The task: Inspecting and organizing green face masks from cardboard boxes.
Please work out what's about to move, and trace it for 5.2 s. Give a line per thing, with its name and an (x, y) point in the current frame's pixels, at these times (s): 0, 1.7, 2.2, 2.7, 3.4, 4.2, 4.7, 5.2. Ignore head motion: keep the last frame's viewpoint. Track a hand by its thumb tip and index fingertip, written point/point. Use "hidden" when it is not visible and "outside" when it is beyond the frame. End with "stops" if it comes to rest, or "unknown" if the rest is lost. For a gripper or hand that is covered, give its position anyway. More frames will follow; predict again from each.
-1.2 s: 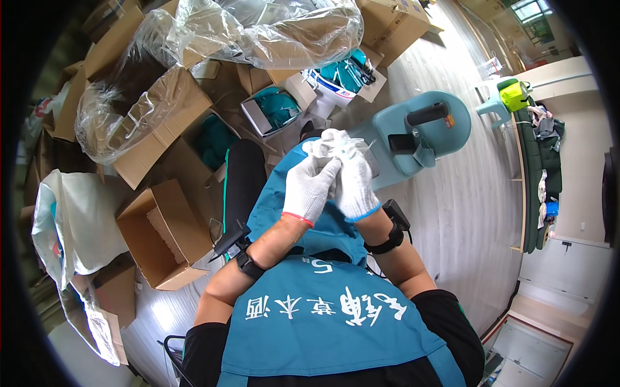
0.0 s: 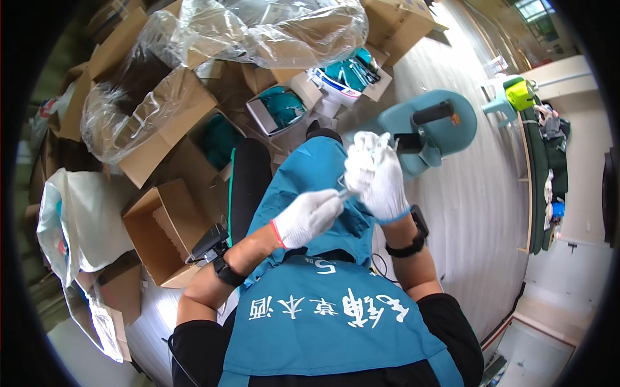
bundle of white elastic mask straps: (362, 164) (333, 179) (284, 162) (204, 126) (141, 100) hidden hidden hidden
left hand: (340, 200)/(339, 216) (148, 249)/(160, 255) (296, 169)/(272, 147) (249, 158)/(255, 157) (138, 115)/(138, 112) (185, 135)/(189, 141) (216, 266)/(219, 265) (209, 205)/(213, 205)
right hand: (370, 143)/(366, 153) (335, 173)/(332, 177) (289, 157)/(280, 154) (283, 184)/(267, 179) (333, 191)/(327, 194) (335, 185)/(326, 190) (372, 176)/(369, 178) (383, 243)/(381, 245)

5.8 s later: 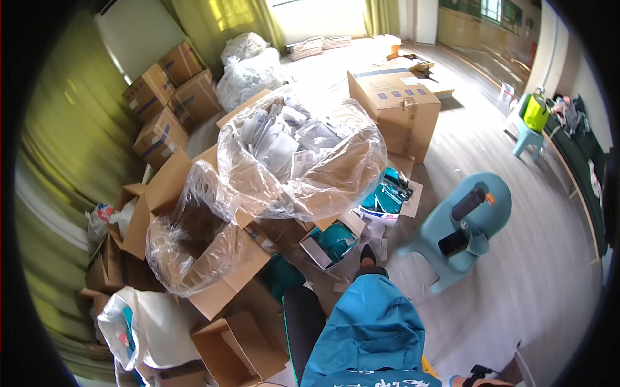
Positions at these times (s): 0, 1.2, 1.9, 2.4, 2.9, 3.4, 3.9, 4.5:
stack of green face masks: hidden hidden hidden hidden hidden hidden (335, 243) (346, 305)
left hand: (274, 286)/(278, 287) (266, 322)/(270, 325) (265, 364)/(260, 364) (299, 284)/(294, 289) (290, 286)/(289, 288) (289, 287)/(287, 289) (296, 278)/(294, 278) (331, 316)/(328, 309)
right hand: (424, 382)/(424, 386) (411, 350)/(414, 346) (427, 296)/(432, 294) (352, 247)/(355, 250) (341, 243)/(347, 241) (339, 239)/(343, 236) (342, 239)/(344, 237) (360, 285)/(359, 281)

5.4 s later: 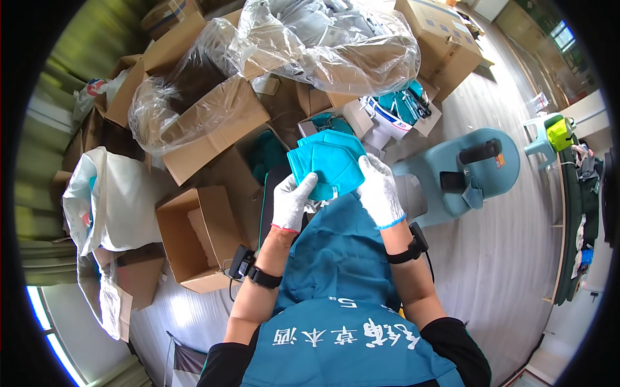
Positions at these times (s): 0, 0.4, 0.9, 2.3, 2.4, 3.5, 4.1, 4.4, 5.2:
stack of green face masks: (328, 164) (347, 146) (331, 137) (292, 198) (292, 198) (284, 193) (283, 203) (294, 186) (279, 178)
bundle of white elastic mask straps: hidden hidden hidden hidden hidden (306, 232) (307, 228) (308, 225) (293, 230)
left hand: (312, 175)/(317, 173) (329, 189)/(330, 190) (315, 161)/(307, 138) (277, 189)/(273, 190) (278, 189)/(273, 191) (276, 173)/(270, 188) (268, 175)/(283, 194) (309, 199)/(314, 205) (247, 169)/(259, 168)
right hand: (359, 164)/(360, 167) (370, 150)/(364, 144) (355, 141)/(354, 145) (284, 236)/(289, 233) (287, 235)/(293, 233) (308, 237)/(312, 243) (328, 216)/(339, 186) (316, 185)/(320, 187) (287, 209)/(292, 222)

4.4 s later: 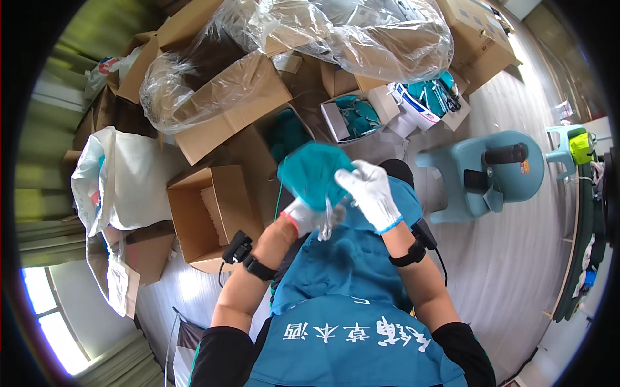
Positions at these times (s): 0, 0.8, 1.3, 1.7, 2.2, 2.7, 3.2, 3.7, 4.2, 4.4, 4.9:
stack of green face masks: (315, 174) (299, 164) (299, 199) (295, 195) (302, 196) (321, 197) (295, 195) (308, 217) (260, 189) (265, 142) hidden
bundle of white elastic mask straps: (327, 218) (311, 221) (316, 219) (333, 223) (375, 248) (351, 197) (398, 269) (405, 244) (405, 242) (406, 241) (421, 188)
left hand: (331, 188)/(335, 195) (264, 152)/(278, 151) (280, 170)/(277, 183) (281, 171)/(282, 182) (287, 169)/(289, 184) (306, 170)/(305, 184) (284, 170)/(285, 183) (291, 207)/(288, 207) (241, 197)/(243, 201) (248, 161)/(254, 167) (327, 183)/(331, 170)
right hand: (339, 175)/(343, 178) (306, 199)/(310, 212) (290, 222)/(298, 235) (347, 221)/(345, 234) (386, 230)/(384, 239) (333, 213)/(338, 211) (398, 259)/(397, 268) (396, 247)/(401, 259) (395, 244)/(401, 258) (396, 242)/(401, 254) (444, 161)/(434, 172)

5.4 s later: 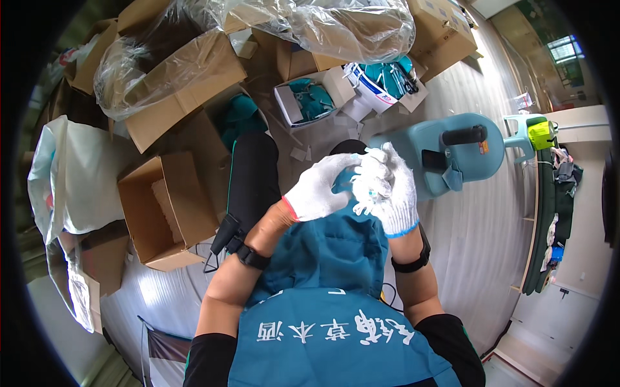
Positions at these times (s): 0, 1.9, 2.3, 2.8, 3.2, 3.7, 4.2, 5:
bundle of white elastic mask straps: (371, 182) hidden hidden (421, 176) (372, 146) (351, 149) (357, 149) (359, 152)
left hand: (342, 192)/(358, 159) (333, 267)/(326, 273) (316, 277)/(302, 286) (250, 266)/(245, 273) (303, 177)/(314, 186) (354, 173)/(345, 176) (344, 178)/(344, 196) (339, 180)/(345, 189)
right hand: (389, 142)/(388, 160) (332, 271)/(344, 261) (342, 242)/(350, 237) (415, 179)/(405, 182) (386, 119)/(378, 120) (377, 128)/(359, 126) (386, 133)/(361, 121) (374, 151)/(360, 128)

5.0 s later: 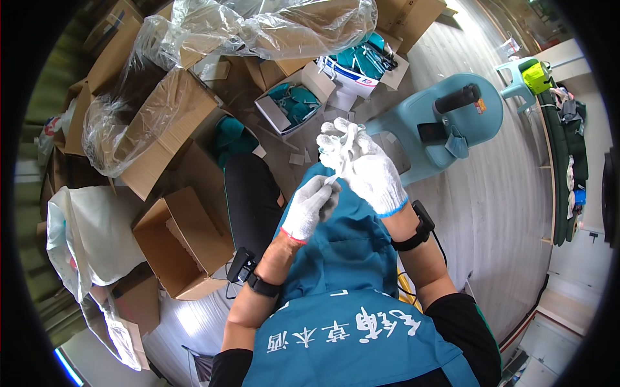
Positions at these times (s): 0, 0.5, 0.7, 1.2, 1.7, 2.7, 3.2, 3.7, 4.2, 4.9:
bundle of white elastic mask straps: (341, 151) (325, 162) (322, 162) (329, 171) (328, 189) (325, 181) (333, 177) (327, 182) (329, 183) (334, 238)
left hand: (328, 183)/(337, 191) (341, 183)/(340, 186) (326, 171)/(334, 188) (332, 182)/(337, 188) (332, 198)/(337, 198) (327, 191)/(329, 203) (310, 178)/(322, 204) (321, 191)/(335, 196) (323, 196)/(326, 215) (319, 239)/(322, 253)
right hand: (354, 147)/(335, 126) (357, 149)/(335, 132) (341, 166)/(331, 143) (388, 141)/(357, 130) (367, 149)/(348, 150) (331, 177)/(318, 177) (340, 180)/(330, 171) (329, 197)/(321, 187) (338, 179)/(323, 175) (337, 241)/(337, 247)

